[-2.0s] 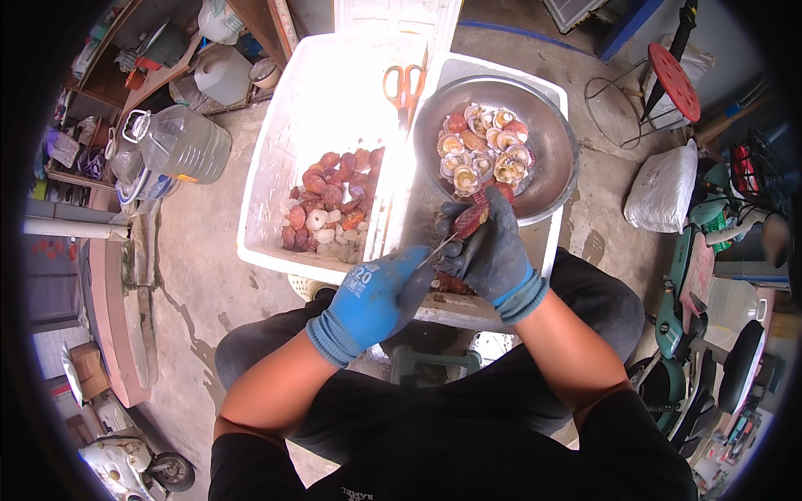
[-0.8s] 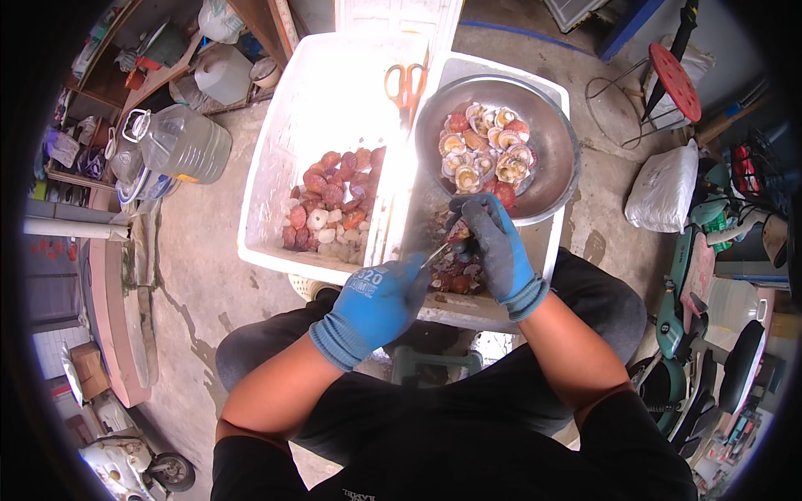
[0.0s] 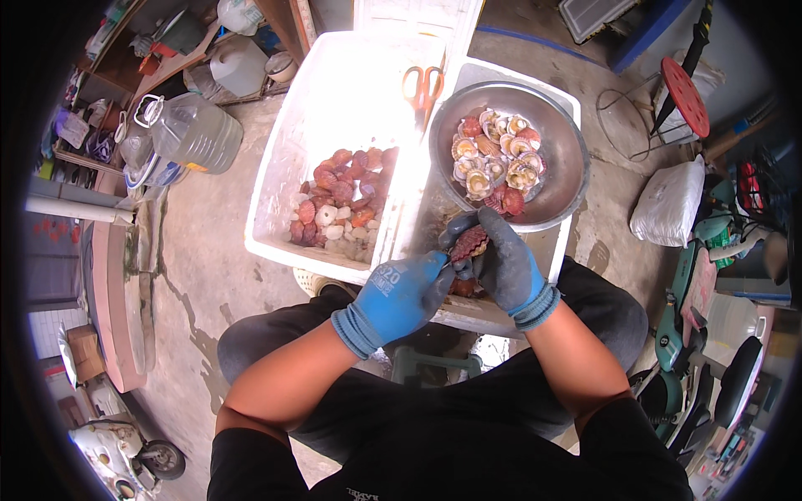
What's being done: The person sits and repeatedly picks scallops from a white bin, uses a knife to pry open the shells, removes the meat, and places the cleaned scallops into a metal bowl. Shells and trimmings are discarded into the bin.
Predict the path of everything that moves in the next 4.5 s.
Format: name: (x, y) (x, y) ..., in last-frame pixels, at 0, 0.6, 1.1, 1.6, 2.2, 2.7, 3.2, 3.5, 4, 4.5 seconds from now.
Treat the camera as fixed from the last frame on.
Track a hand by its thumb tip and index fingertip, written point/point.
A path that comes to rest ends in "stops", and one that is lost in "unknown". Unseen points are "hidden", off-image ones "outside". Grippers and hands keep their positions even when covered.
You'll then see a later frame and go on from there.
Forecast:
small shucking knife: (446, 263) (449, 245) (440, 246) (441, 241) hidden hidden hidden (435, 246) (430, 244) (422, 241)
purple-red scallop: (469, 243) (469, 229) (450, 264) (456, 255) (454, 278) (460, 256) (460, 239) (463, 229) (455, 248) (469, 251)
purple-rimmed scallop half shell: hidden hidden (452, 226) (449, 218) (441, 235) (455, 166) (463, 170) stops
left hand: (446, 277)/(444, 258) (441, 268)/(439, 250) (415, 248)/(426, 229) (429, 256)/(422, 253) (424, 238)/(423, 229) (432, 232)/(441, 228) (443, 248)/(443, 256) (441, 257)/(431, 263) (418, 261)/(412, 259) (414, 257)/(403, 258)
right hand: (488, 212)/(458, 229) (489, 207)/(457, 204) (476, 205)/(427, 221) (482, 205)/(443, 215) (466, 230)/(432, 236) (489, 211)/(450, 218) (484, 210)/(448, 207) (486, 203)/(454, 195) (475, 220)/(445, 212) (485, 220)/(459, 217)

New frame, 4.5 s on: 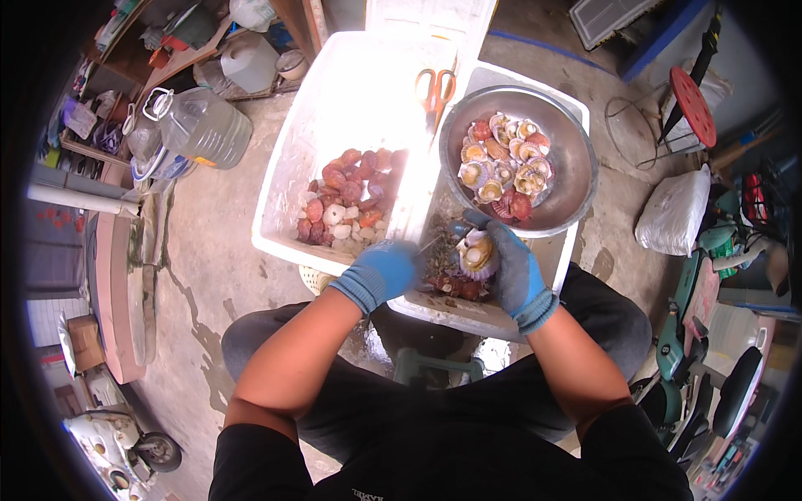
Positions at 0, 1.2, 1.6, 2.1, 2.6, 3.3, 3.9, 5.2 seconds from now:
small shucking knife: (430, 243) hidden hidden hidden hidden (477, 258) (474, 263) (457, 252)
purple-red scallop: (476, 254) (539, 197) stops
orange scallop: hidden (360, 194) (438, 256) (469, 237) (469, 254) (506, 231) (501, 235) (482, 248)
left hand: (422, 258)/(410, 259) (359, 205)/(358, 208) (418, 260)/(434, 240) (454, 228)/(459, 238) (439, 238)/(451, 244) (458, 280)/(460, 262) (454, 286)/(461, 260) (457, 276)/(449, 266)
right hand: (494, 224)/(468, 220) (487, 238)/(485, 198) (453, 278)/(444, 211) (448, 265)/(473, 204) (454, 298)/(462, 206) (532, 202)/(479, 226) (527, 200)/(474, 231) (488, 246)/(466, 231)

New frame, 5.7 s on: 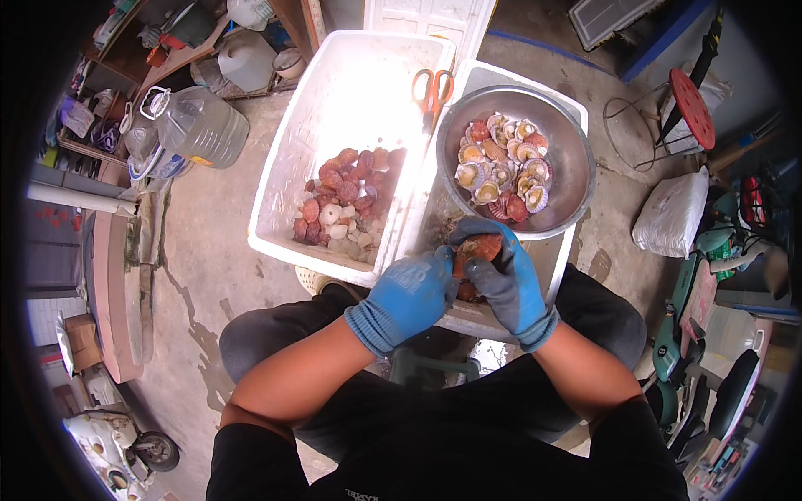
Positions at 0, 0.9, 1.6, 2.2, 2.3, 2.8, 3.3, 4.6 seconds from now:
small shucking knife: (452, 253) hidden hidden hidden hidden (450, 234) (439, 236) hidden
orange scallop: (477, 252) (474, 244) (463, 242) (456, 250) (454, 250) (468, 251) (462, 261) (473, 273)
orange-rimmed scallop half shell: hidden hidden hidden (435, 204) (433, 202) (454, 203) (445, 209) (483, 188)
left hand: (449, 276)/(441, 264) (410, 251)/(416, 232) (438, 269)/(428, 268) (403, 211)/(401, 208) (403, 213)/(402, 210) (435, 254)/(429, 248) (428, 253)/(424, 247) (443, 224)/(449, 231)
right hand: (471, 260)/(461, 230) (479, 236)/(459, 213) (489, 223)/(473, 217) (475, 247)/(450, 211) (474, 234)/(442, 213) (481, 211)/(454, 205) (474, 223)/(450, 225) (490, 236)/(466, 236)

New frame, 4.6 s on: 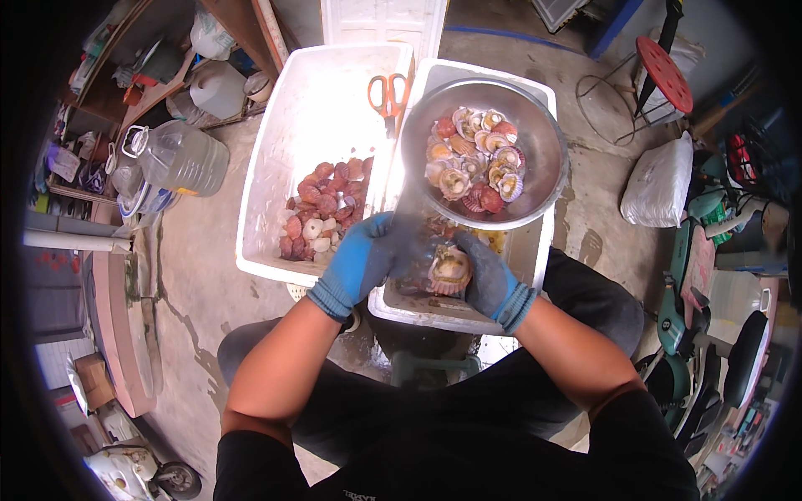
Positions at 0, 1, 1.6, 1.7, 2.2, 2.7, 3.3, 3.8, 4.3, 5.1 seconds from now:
small shucking knife: hidden (403, 244) (427, 259) (426, 256) (425, 259) (414, 252) (425, 244) (421, 263) hidden hidden
orange scallop: (449, 269) (434, 274) (441, 261) (439, 262) (437, 269) (450, 264) (431, 274) (443, 279) (463, 180) (463, 180)
left hand: (409, 225)/(417, 231) (395, 261)/(389, 262) (410, 276)/(407, 271) (407, 275)/(405, 265) (406, 277)/(406, 264) (403, 267)/(399, 266) (410, 264)/(411, 252) (414, 274)/(408, 273) (344, 222)/(340, 222) (348, 218)/(348, 219)
right hand: (461, 230)/(438, 233) (451, 233)/(425, 239) (461, 229)/(435, 238) (460, 229)/(434, 236) (456, 232)/(433, 236) (467, 227)/(443, 233) (449, 233)/(427, 220) (456, 237)/(439, 233) (500, 166)/(506, 142) (441, 235)/(439, 204)

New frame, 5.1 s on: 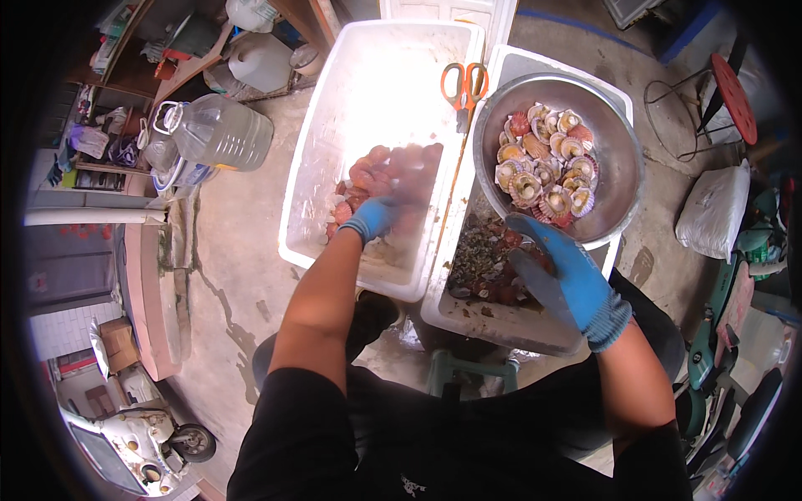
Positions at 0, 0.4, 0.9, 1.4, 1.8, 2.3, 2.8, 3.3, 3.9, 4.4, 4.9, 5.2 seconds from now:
small shucking knife: hidden hidden hidden (512, 282) (512, 286) (510, 289) (491, 290) (486, 281) (495, 246) (505, 258) (498, 295) (495, 292)
reddish-brown scallop: hidden (442, 248) (516, 260) (542, 254) (541, 258) (539, 261) (514, 276) (512, 263) (491, 285) (501, 289) (493, 316) (490, 319)
left hand: (403, 210)/(403, 211) (421, 224)/(429, 230) (495, 272)/(497, 278) (486, 307)/(493, 283) (487, 312)/(497, 286) (486, 314)/(494, 289) (485, 305)/(481, 286) (477, 300)/(470, 290) (488, 314)/(489, 236) (495, 323)/(500, 237) (492, 350)/(515, 263) (487, 354)/(514, 267)
right hand: (518, 263)/(518, 226) (470, 303)/(475, 229) (534, 250)/(514, 224) (567, 217)/(513, 244) (567, 219)/(507, 247) (559, 223)/(501, 250) (542, 247)/(496, 252) (551, 237)/(504, 238) (526, 277)/(474, 253) (533, 272)/(470, 264) (509, 295)/(469, 293) (512, 304)/(469, 290)

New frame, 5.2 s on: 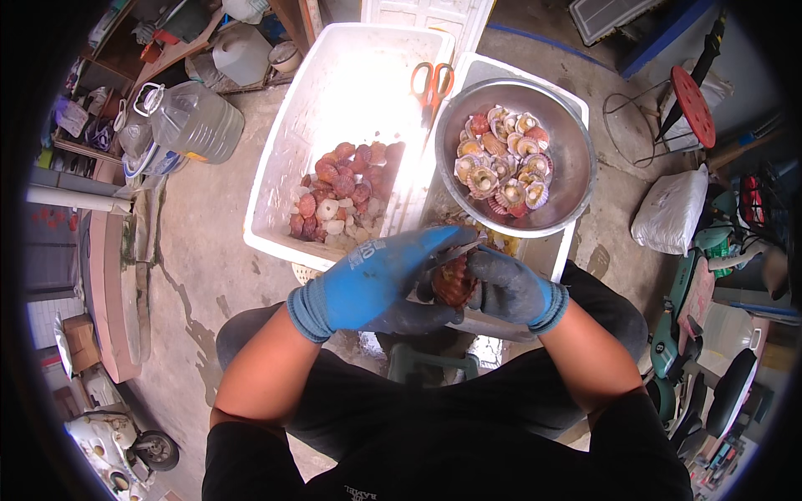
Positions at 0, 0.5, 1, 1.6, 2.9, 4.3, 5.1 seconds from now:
small shucking knife: (456, 252) hidden hidden (442, 239) hidden (441, 255) hidden
reddish-brown scallop: (452, 279) (436, 247) (463, 248) (464, 261) (468, 268) (466, 264) (508, 192)
brownish scallop half shell: hidden (435, 207) (466, 205) (458, 210) (480, 166) stops
left hand: (451, 314)/(473, 228) (404, 216)/(412, 202) (424, 240)/(423, 222) (434, 258)/(435, 247) (428, 222)/(436, 220) (426, 267)/(422, 254) (342, 200)/(339, 209)
right hand: (472, 265)/(431, 254) (450, 276)/(433, 209) (485, 212)/(454, 210) (489, 226)/(468, 207) (480, 231)/(451, 237) (479, 232)/(449, 235) (554, 171)/(544, 156)

